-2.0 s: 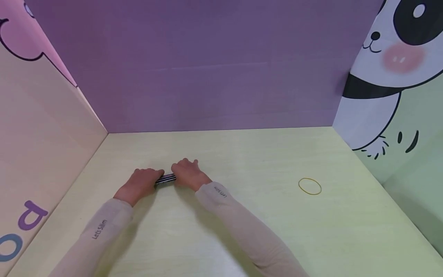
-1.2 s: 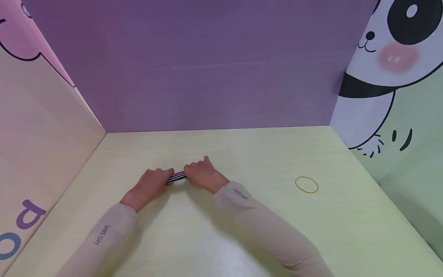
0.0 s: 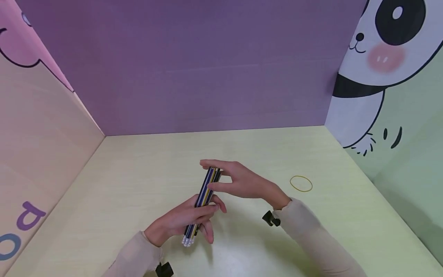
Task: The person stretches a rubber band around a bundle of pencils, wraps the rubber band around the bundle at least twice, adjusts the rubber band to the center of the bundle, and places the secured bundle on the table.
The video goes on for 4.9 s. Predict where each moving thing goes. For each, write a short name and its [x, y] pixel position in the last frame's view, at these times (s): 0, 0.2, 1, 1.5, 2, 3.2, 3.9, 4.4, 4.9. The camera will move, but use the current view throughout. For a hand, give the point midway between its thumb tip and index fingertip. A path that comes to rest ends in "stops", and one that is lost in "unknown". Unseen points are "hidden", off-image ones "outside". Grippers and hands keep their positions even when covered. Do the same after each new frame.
bundle of pencils: [201, 206] [201, 206] [201, 211] [203, 216] [205, 219] [202, 214] stops
right hand: [199, 173] [198, 174] [192, 176] [191, 177] [192, 178] [232, 160] [293, 172] [302, 185] unknown

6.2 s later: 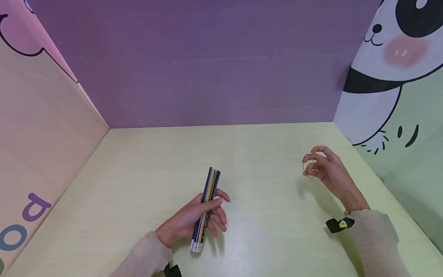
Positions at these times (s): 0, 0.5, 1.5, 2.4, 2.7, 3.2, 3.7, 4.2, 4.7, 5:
bundle of pencils: [206, 210] [206, 211] [207, 213] [208, 215] [204, 208] [197, 201] [203, 206] [207, 212] [205, 216] [203, 214]
yellow rubber band: [305, 169] [292, 170] [263, 185] [220, 191] [216, 187] [213, 177] [217, 184] [227, 189] [223, 191] [218, 189]
right hand: [302, 155] [281, 172] [247, 186] [212, 197] [216, 191] [220, 179] [219, 189] [223, 195] [216, 193] [213, 192]

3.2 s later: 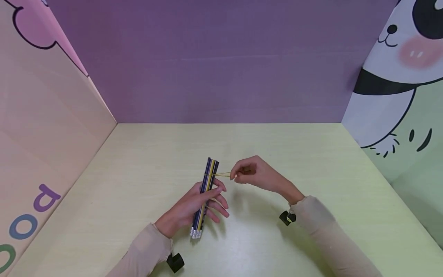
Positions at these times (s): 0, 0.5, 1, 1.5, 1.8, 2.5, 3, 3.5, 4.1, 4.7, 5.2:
bundle of pencils: [205, 198] [211, 203] [214, 210] [212, 214] [210, 211] [204, 201] [205, 199] [205, 196] [208, 198] [217, 200] [219, 180]
yellow rubber band: [221, 175] [225, 182] [235, 188] [231, 190] [226, 187] [217, 180] [215, 175] [218, 171] [226, 183] [233, 189] [232, 171]
left hand: [218, 188] [225, 195] [229, 206] [228, 213] [226, 208] [220, 195] [219, 190] [219, 186] [221, 195] [220, 199] [220, 181]
right hand: [228, 177] [226, 187] [230, 193] [224, 191] [221, 190] [210, 202] [218, 190] [226, 175] [226, 184] [228, 187] [230, 179]

